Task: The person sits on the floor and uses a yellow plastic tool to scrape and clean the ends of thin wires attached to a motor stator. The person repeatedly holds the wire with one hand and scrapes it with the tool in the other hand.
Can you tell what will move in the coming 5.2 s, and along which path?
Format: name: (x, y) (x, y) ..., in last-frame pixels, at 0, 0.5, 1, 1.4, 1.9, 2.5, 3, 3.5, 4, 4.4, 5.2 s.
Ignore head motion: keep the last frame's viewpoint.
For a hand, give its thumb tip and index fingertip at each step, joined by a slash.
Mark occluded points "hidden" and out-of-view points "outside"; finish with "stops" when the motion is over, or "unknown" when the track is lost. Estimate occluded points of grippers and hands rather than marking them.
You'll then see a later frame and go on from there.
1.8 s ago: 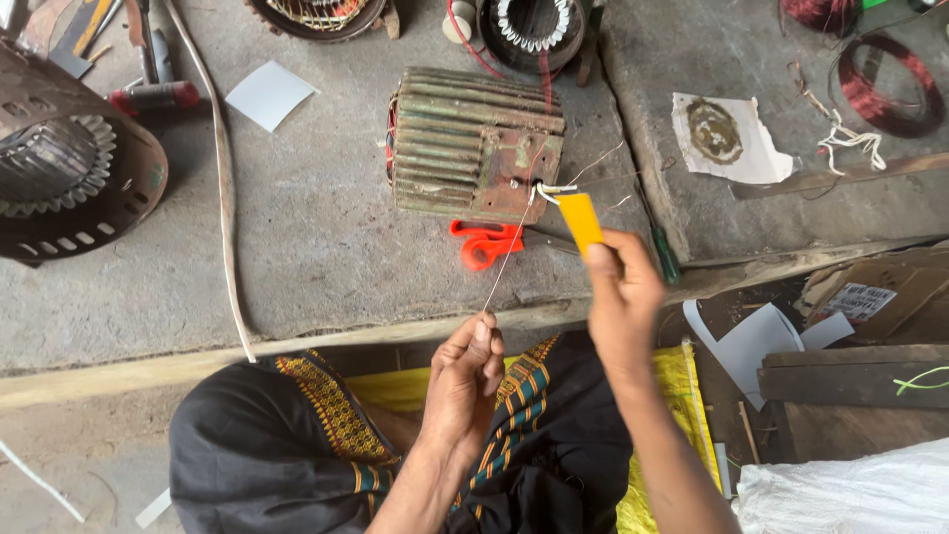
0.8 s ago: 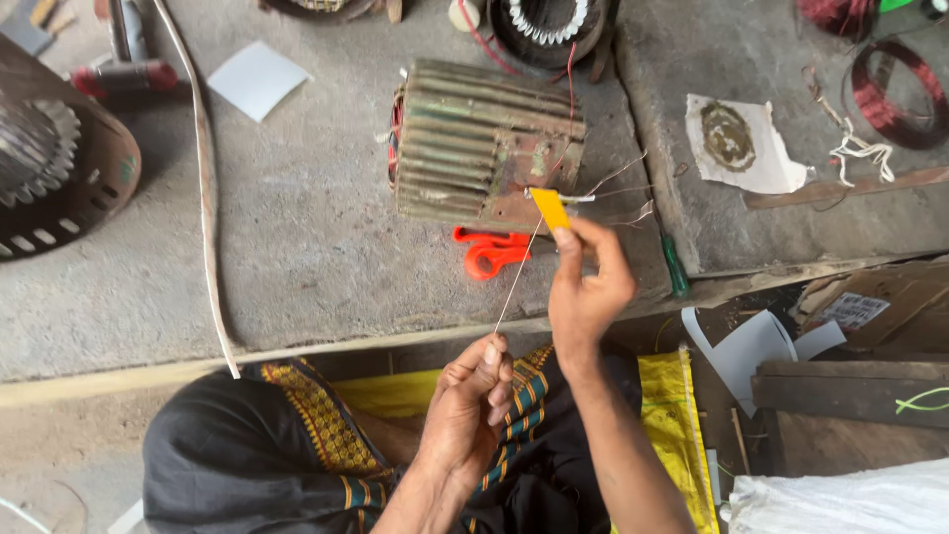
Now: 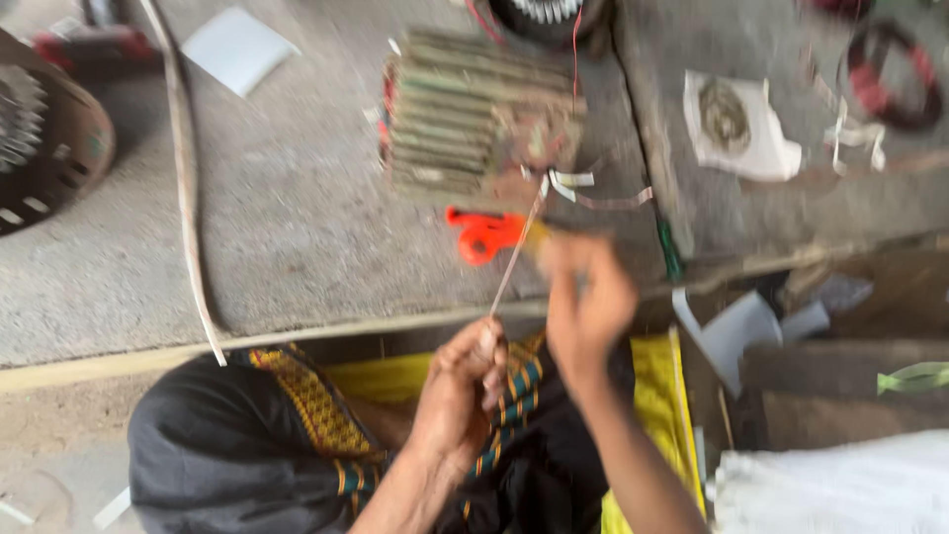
yellow plastic scraper tool: (540, 239) (542, 218) (545, 197) (551, 227) (558, 261) (565, 297) (641, 303) (751, 281) (602, 275) (596, 267) (609, 290)
thin stator lead wire: (513, 260) (508, 260) (523, 265) (530, 258) (527, 271) (535, 270) (590, 276) (580, 238) (574, 265) (540, 248) (515, 263)
left hand: (489, 334)/(502, 335) (488, 338)/(500, 338) (495, 348)/(502, 341) (481, 358)/(502, 327) (488, 344)/(498, 331) (539, 374)/(542, 358) (543, 285)/(586, 277) (556, 260)/(569, 255) (571, 273)/(581, 258) (532, 285)/(533, 264) (503, 226)/(519, 235)
right hand: (548, 272)/(543, 269) (543, 261)/(537, 263) (566, 254)/(556, 255) (566, 263)/(553, 262) (554, 301)/(545, 302) (547, 318)/(544, 321) (613, 300)/(614, 308) (715, 282)/(717, 286) (599, 281)/(595, 256) (594, 277)/(580, 274) (639, 402)/(631, 362)

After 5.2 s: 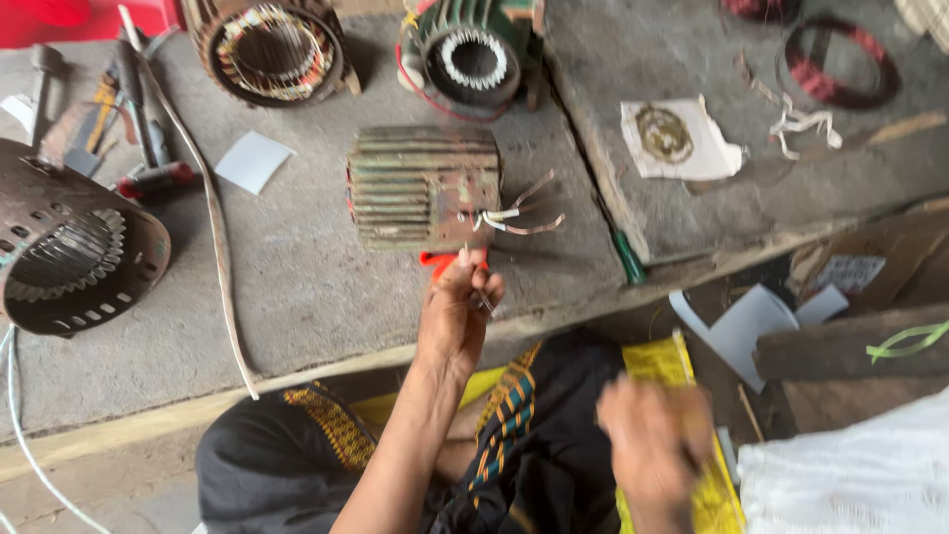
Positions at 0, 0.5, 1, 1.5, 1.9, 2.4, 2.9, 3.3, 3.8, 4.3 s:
yellow plastic scraper tool: (551, 290) (557, 301) (558, 293) (532, 284) (526, 276) (602, 313) (517, 272) (719, 414) (512, 265) (564, 312)
thin stator lead wire: (477, 282) (491, 274) (503, 271) (480, 250) (470, 242) (475, 249) (465, 230) (484, 268) (456, 229) (482, 268)
left hand: (461, 254)/(477, 259) (490, 273)/(501, 271) (524, 261)/(518, 246) (516, 269)/(508, 263) (516, 262)/(491, 281) (507, 251)/(485, 280) (501, 245)/(478, 274) (491, 235)/(468, 267) (493, 247)/(469, 271) (494, 238)/(470, 264)
right hand: (599, 382)/(590, 349) (547, 304)/(543, 302) (542, 307)/(546, 284) (531, 287)/(527, 278) (528, 279)/(517, 278) (601, 326)/(598, 330) (515, 286)/(521, 259) (604, 320)/(616, 300) (512, 272)/(509, 271) (537, 296)/(555, 274)

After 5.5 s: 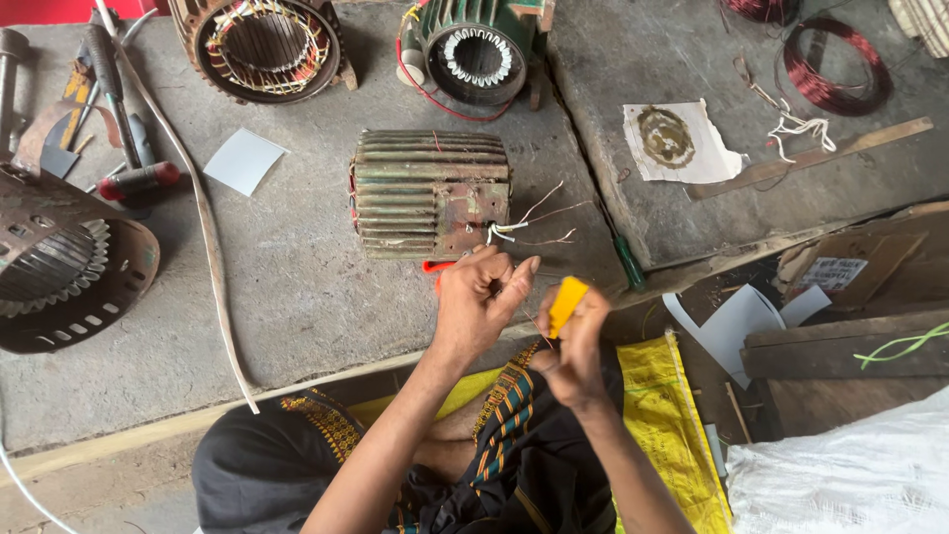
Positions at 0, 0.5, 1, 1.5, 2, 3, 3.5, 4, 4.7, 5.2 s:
yellow plastic scraper tool: (565, 306) (577, 307) (590, 309) (588, 321) (541, 297) (590, 323) (639, 301) (586, 320) (554, 303) (620, 307)
thin stator lead wire: (489, 252) (504, 297) (499, 270) (520, 298) (492, 266) (503, 300) (492, 297) (498, 294) (489, 280) (497, 285)
left hand: (534, 269)/(505, 291) (502, 251)/(478, 280) (511, 278)/(503, 270) (530, 305)/(523, 303) (528, 309)/(512, 310) (512, 303)/(507, 296) (507, 303)/(503, 300) (510, 298)/(503, 298) (533, 312)/(539, 300) (546, 302)/(550, 288)
right hand: (542, 344)/(567, 294) (671, 365)/(660, 365) (568, 314)/(567, 314) (589, 321)/(580, 337) (538, 304)/(531, 304) (578, 301)/(565, 317) (610, 308)/(610, 298) (582, 326)/(604, 289) (558, 310)/(562, 298) (588, 297)/(582, 292)

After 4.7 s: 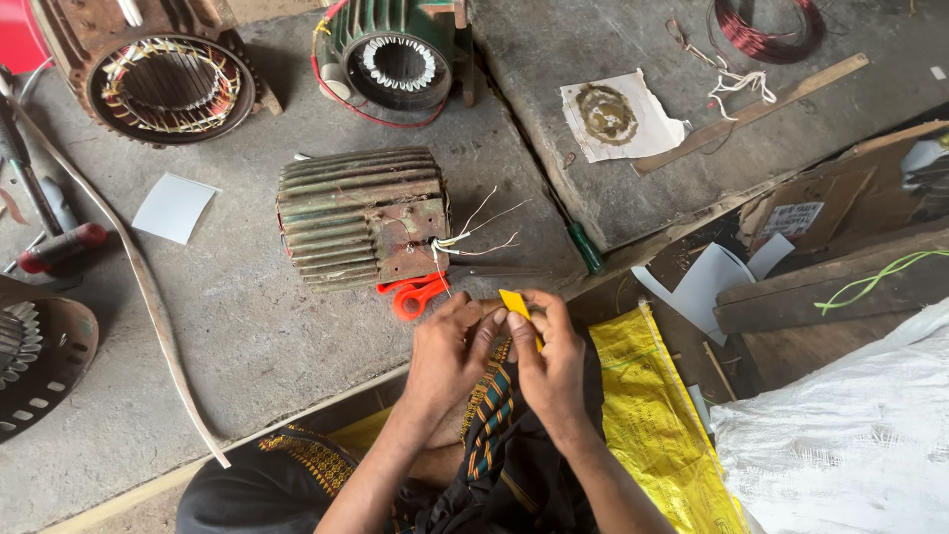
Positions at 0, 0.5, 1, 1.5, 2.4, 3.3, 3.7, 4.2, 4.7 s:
yellow plastic scraper tool: (517, 309) (584, 306) (578, 286) (558, 319) (525, 263) (543, 266) (570, 283) (517, 295) (573, 226)
thin stator lead wire: (449, 294) (455, 300) (504, 297) (497, 281) (477, 278) (448, 293) (495, 273) (492, 276) (473, 293)
left hand: (496, 321)/(501, 308) (505, 313)/(508, 298) (505, 314)/(522, 290) (483, 300)/(511, 266) (481, 305)/(512, 272) (482, 311)/(504, 290) (487, 292)/(504, 275) (477, 297)/(501, 271) (480, 302)/(504, 279)
right hand: (522, 315)/(526, 302) (550, 299)/(545, 294) (536, 287)/(535, 283) (553, 313)/(544, 287) (533, 276)/(536, 278) (510, 268)/(513, 260) (540, 283)/(541, 266) (533, 303)/(530, 281) (561, 267)/(568, 263)

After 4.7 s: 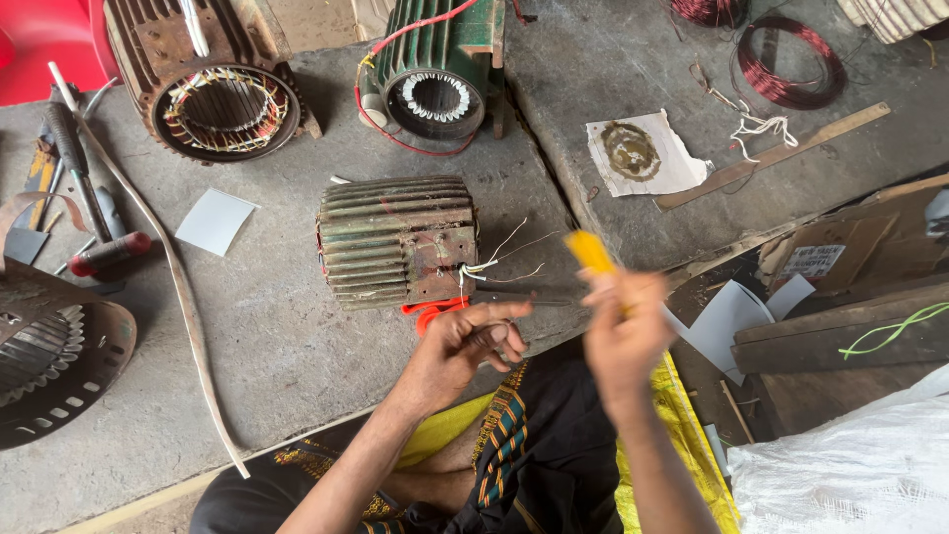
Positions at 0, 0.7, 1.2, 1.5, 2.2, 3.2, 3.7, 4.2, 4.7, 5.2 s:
yellow plastic scraper tool: (596, 258) (564, 272) (541, 281) (548, 289) (515, 316) (582, 281) (535, 300) (535, 269) (567, 260) (548, 265)
thin stator lead wire: (497, 319) (506, 318) (507, 322) (506, 319) (501, 323) (485, 302) (478, 292) (462, 299) (497, 310) (498, 311)
left hand: (504, 329)/(528, 307) (503, 331)/(529, 308) (503, 333)/(527, 307) (505, 328)/(526, 315) (503, 323)/(523, 322) (512, 338)/(541, 319) (517, 318)/(539, 309) (488, 337)/(514, 316) (488, 332)/(513, 299) (484, 330)/(512, 293)
right hand: (584, 297)/(591, 294) (561, 319)/(561, 315) (556, 311)/(560, 309) (559, 314)/(565, 309) (558, 308)/(564, 310) (569, 288)/(578, 288) (564, 293)/(574, 290) (549, 310)/(554, 304) (568, 307)/(574, 307) (563, 294)/(565, 298)

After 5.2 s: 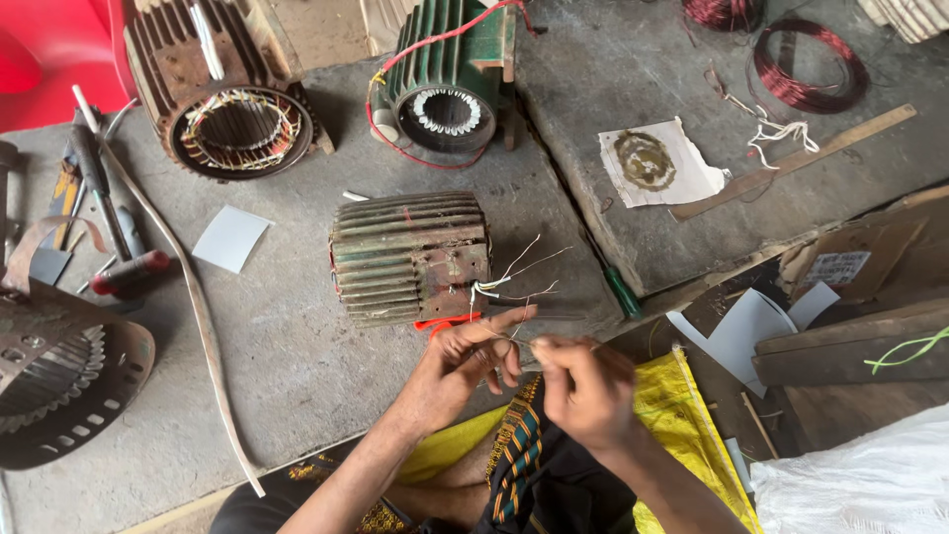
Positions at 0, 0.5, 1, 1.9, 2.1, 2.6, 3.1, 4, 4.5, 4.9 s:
yellow plastic scraper tool: (565, 284) (545, 290) (572, 269) (550, 311) (560, 304) (539, 313) (613, 252) (582, 283) (560, 301) (539, 316)
left hand: (501, 350)/(528, 313) (501, 349)/(529, 310) (497, 363)/(531, 312) (492, 365)/(526, 309) (494, 364)/(527, 309) (491, 365)/(526, 309) (492, 368)/(527, 314) (498, 360)/(529, 311) stops
right hand: (581, 315)/(583, 318) (566, 325)/(573, 326) (582, 319)/(587, 316) (581, 299)/(587, 298) (580, 305)/(585, 307) (590, 317)/(598, 320) (600, 309)/(599, 304) (588, 316)/(596, 317) (590, 312)/(591, 312) (588, 284)/(588, 284)

